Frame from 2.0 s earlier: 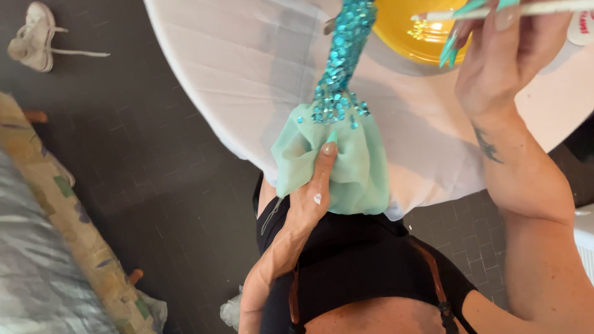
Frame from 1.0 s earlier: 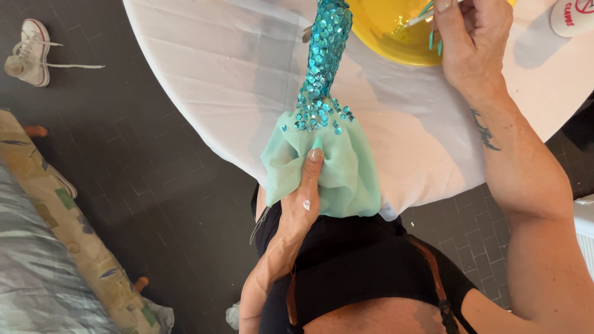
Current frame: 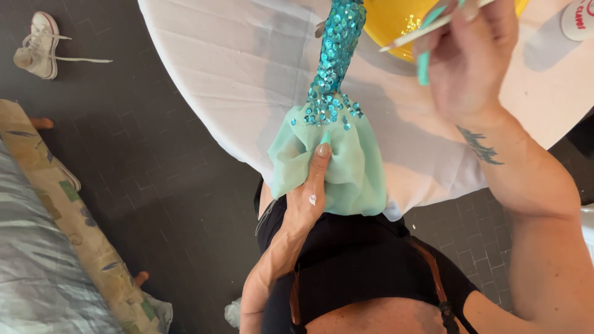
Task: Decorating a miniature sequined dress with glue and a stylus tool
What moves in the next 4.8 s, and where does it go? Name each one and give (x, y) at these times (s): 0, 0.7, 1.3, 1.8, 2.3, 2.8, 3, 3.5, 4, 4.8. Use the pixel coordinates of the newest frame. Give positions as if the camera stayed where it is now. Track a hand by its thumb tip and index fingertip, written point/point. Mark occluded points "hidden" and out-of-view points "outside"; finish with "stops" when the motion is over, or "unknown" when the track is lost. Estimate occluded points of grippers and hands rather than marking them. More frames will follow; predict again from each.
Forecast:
white pencil stylus: (442, 21) (416, 51) (412, 50) (466, 20) (445, 9) (440, 11) (441, 11) (440, 65) (405, 81) (437, 66)
right hand: (456, 9)/(455, 19) (402, 56)/(400, 45) (399, 55)/(395, 46) (457, 14)/(459, 15) outside/(458, 25) outside/(456, 23) outside/(458, 26) (421, 60)/(420, 56) (384, 83)/(380, 75) (420, 60)/(420, 55)

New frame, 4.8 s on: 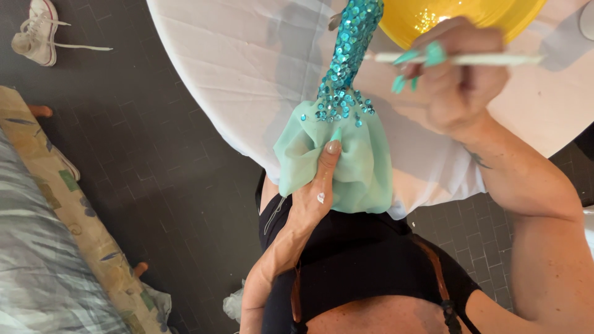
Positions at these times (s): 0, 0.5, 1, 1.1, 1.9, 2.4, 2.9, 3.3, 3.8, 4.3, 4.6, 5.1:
white pencil stylus: (455, 59) (478, 9) (475, 9) (473, 9) (490, 23) (422, 66) (409, 75) (406, 74) (485, 4) (464, 10) (463, 10) (476, 10)
right hand: (438, 53)/(437, 48) outside/(488, 6) outside/(484, 12) outside/(485, 14) (498, 9)/(503, 13) (399, 67)/(403, 62) (385, 74)/(392, 68) (382, 75)/(387, 69) outside outside/(470, 12) outside/(469, 9) outside/(490, 11)

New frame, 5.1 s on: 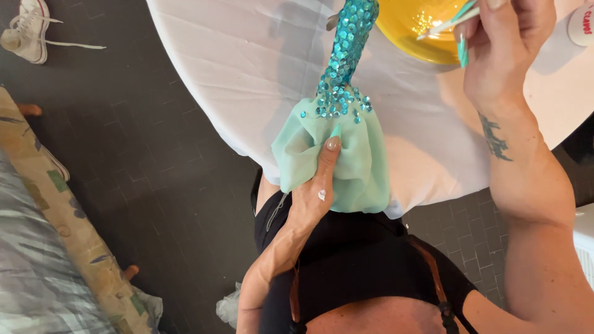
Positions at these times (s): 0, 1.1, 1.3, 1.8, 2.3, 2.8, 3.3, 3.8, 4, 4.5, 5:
white pencil stylus: (471, 13) (404, 61) (403, 62) (407, 59) (401, 60) (403, 56) (404, 57) (407, 52) (409, 47) (396, 172) (384, 176)
right hand: outside/(484, 14) (383, 68)/(386, 60) (383, 67)/(386, 59) (384, 63)/(388, 58) (382, 64)/(383, 59) (384, 61)/(388, 55) (386, 65)/(386, 54) (387, 57)/(393, 50) (388, 50)/(394, 44) (387, 170)/(394, 165) (375, 173)/(378, 175)

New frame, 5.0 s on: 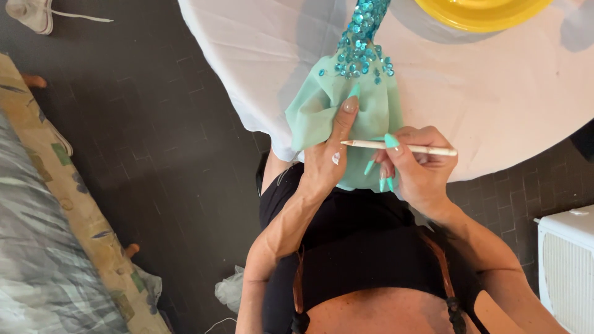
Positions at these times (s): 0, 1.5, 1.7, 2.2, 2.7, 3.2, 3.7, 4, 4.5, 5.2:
doll in turquoise sequined dress: (355, 72) (357, 64) stops
white pencil stylus: (399, 147) outside outside outside outside (463, 3) (417, 25) (415, 27) (419, 26) (430, 28)
right hand: (391, 143)/(394, 146) outside outside outside outside (421, 13)/outside (385, 32)/(387, 21) (382, 33)/(383, 22) (385, 31)/(388, 21) (407, 32)/(404, 18)

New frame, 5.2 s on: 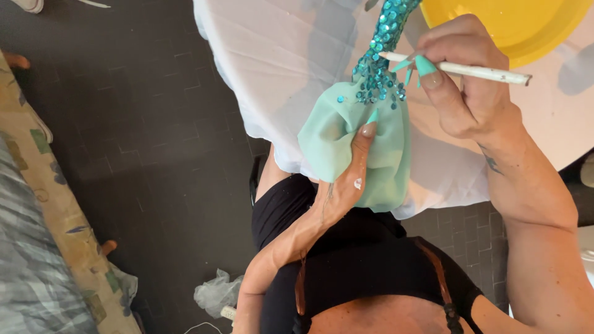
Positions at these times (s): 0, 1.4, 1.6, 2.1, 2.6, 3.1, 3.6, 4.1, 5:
white pencil stylus: (454, 68) (439, 89) (519, 60) (478, 110) outside (509, 4) (508, 4) (518, 26) (469, 52)
left hand: (376, 127)/(372, 100) (374, 121)/(381, 97) (374, 125)/(372, 97) (368, 125)/(371, 101) (366, 125)/(358, 98) (367, 122)/(365, 98) (367, 122)/(370, 100) stops
right hand: (431, 69)/(429, 55) (419, 88)/(410, 78) (502, 51)/(493, 44) (454, 109)/(453, 98) (560, 4)/(547, 34) outside/(514, 1) outside/(508, 5) (532, 14)/(521, 18) (436, 54)/(436, 49)

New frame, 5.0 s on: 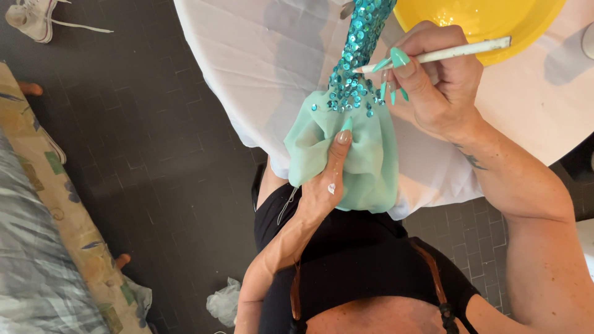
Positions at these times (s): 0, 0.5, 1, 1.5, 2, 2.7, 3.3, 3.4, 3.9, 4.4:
white pencil stylus: (432, 57) (436, 54) (493, 30) (526, 21) (525, 23) (436, 115) (404, 100) (406, 114) stops
left hand: (346, 129)/(349, 104) (346, 132)/(345, 105) (345, 132)/(348, 107) (343, 131)/(346, 106) (341, 133)/(342, 108) (344, 134)/(342, 109) (347, 136)/(344, 110) (347, 137)/(345, 111) (360, 119)/(333, 115) (360, 129)/(335, 100)
right hand: (402, 60)/(403, 55) (407, 57)/(406, 52) (473, 34)/(472, 29) (509, 24)/(514, 16) (507, 21)/(508, 18) (430, 111)/(421, 97) (412, 122)/(414, 100) (432, 158)/(446, 123) outside (420, 194)/(407, 184)

